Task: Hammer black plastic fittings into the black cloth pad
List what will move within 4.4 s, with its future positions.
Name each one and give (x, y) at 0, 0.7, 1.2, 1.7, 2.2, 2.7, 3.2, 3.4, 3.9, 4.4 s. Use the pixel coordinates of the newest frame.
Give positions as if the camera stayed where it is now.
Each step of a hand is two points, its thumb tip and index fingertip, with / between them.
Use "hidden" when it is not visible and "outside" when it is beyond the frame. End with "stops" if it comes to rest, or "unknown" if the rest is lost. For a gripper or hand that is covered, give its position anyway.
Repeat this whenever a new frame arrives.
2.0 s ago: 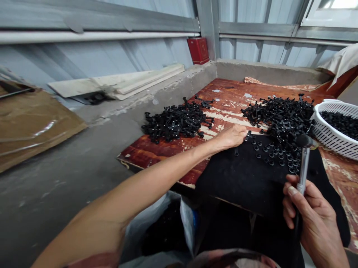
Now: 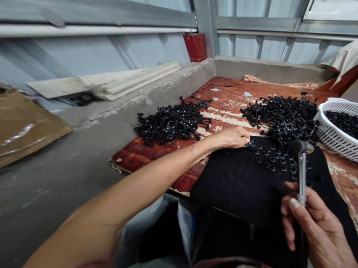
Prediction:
small hammer with yellow and black tips: (302, 190) (294, 157) (302, 182) (315, 187) (316, 187) (315, 188) (282, 188) (288, 188) (295, 192) (284, 189)
black plastic scissor-link fitting: (246, 146) (243, 142) (242, 171) (234, 167) (234, 167) (244, 177) (260, 195) (260, 196) (252, 196) (253, 185)
left hand: (242, 143)/(239, 143) (242, 139)/(236, 141) (239, 163)/(239, 167) (254, 147)/(252, 148) (252, 159)/(242, 164) (237, 176)/(233, 176) (255, 198)/(255, 200) (252, 187)/(252, 166) (264, 190)/(257, 188) (274, 199)/(256, 188)
right hand: (289, 198)/(284, 186) (292, 168)/(288, 152) (291, 190)/(287, 191) (303, 195)/(296, 192) (304, 196)/(298, 191) (300, 194)/(297, 190) (267, 195)/(267, 194) (273, 195)/(274, 193) (275, 196)/(278, 196) (269, 193)/(269, 194)

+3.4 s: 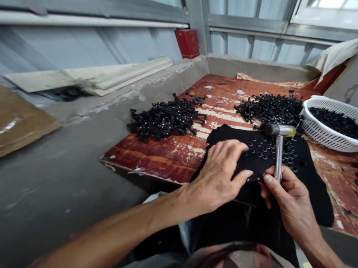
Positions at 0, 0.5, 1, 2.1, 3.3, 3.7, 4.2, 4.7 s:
small hammer with yellow and black tips: (278, 170) (283, 172) (274, 171) (293, 178) (291, 180) (290, 180) (288, 179) (273, 165)
black plastic scissor-link fitting: (255, 179) (247, 179) (248, 171) (237, 151) stops
left hand: (248, 171)/(247, 154) (257, 170)/(252, 172) (266, 177)/(251, 172) (243, 151)/(237, 150) (242, 150)/(234, 149) (243, 150)/(235, 149) stops
right hand: (265, 175)/(266, 176) (267, 176)/(270, 178) (262, 175)/(262, 177) (279, 186)/(278, 183) (276, 187)/(277, 184) (276, 187)/(277, 184) (278, 186)/(273, 182) (280, 188)/(272, 160)

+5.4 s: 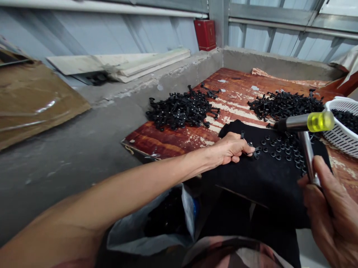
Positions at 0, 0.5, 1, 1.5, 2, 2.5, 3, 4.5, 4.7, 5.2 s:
small hammer with yellow and black tips: (312, 173) (294, 168) (306, 178) (314, 181) (306, 177) (290, 172) (285, 171) (308, 182) stops
black plastic scissor-link fitting: (249, 147) (249, 150) (247, 149) (253, 138) (265, 160) (269, 176) (265, 182) (254, 149) stops
left hand: (253, 151)/(247, 147) (253, 150)/(246, 148) (242, 154)/(239, 143) (252, 142)/(253, 139) (272, 165)/(271, 159) (271, 188)/(273, 176) (273, 187)/(266, 171) (261, 137)/(258, 141) stops
right hand: (304, 192)/(309, 161) (295, 188)/(290, 159) (304, 189)/(306, 167) (312, 188)/(315, 167) (302, 178)/(296, 173) (276, 176)/(277, 174) (276, 173)/(274, 171) (300, 183)/(297, 179) stops

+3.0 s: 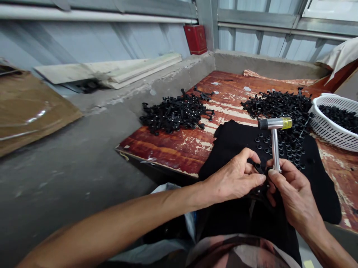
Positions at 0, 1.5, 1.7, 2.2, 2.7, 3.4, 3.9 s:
small hammer with yellow and black tips: (276, 164) (299, 173) stops
black plastic scissor-link fitting: (259, 176) (248, 147) stops
left hand: (266, 179)/(259, 166) (254, 134)/(252, 139) stops
right hand: (268, 167)/(267, 165) (291, 175)/(289, 172) stops

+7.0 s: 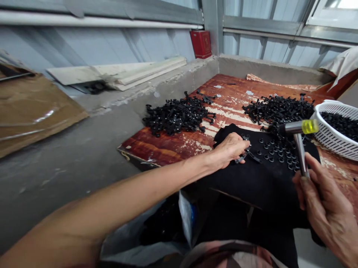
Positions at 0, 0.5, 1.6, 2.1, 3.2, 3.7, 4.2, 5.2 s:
small hammer with yellow and black tips: hidden (310, 182) (310, 180) (310, 180) (310, 179) (310, 180) (311, 180) (294, 168)
black plastic scissor-link fitting: (246, 152) (246, 145) (247, 157) (246, 157) (246, 156) (246, 157) (246, 157) (246, 166)
left hand: (247, 144)/(245, 144) (242, 151)/(245, 150) (253, 152)/(251, 153) (253, 152)/(252, 154) (254, 151)/(252, 155) stops

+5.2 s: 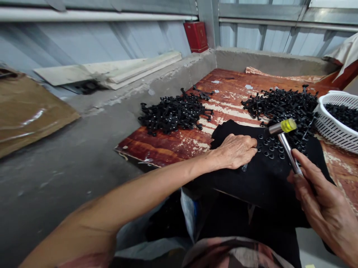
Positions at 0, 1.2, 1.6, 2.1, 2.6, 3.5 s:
small hammer with yellow and black tips: (295, 166) hidden (312, 176) stops
black plastic scissor-link fitting: (246, 164) (247, 167) (249, 159) (241, 151) (242, 155) (243, 154)
left hand: (255, 150)/(250, 154) (255, 150)/(249, 153) (239, 159)/(252, 161) (255, 134)/(251, 139) (257, 134)/(251, 138) (259, 134)/(250, 140)

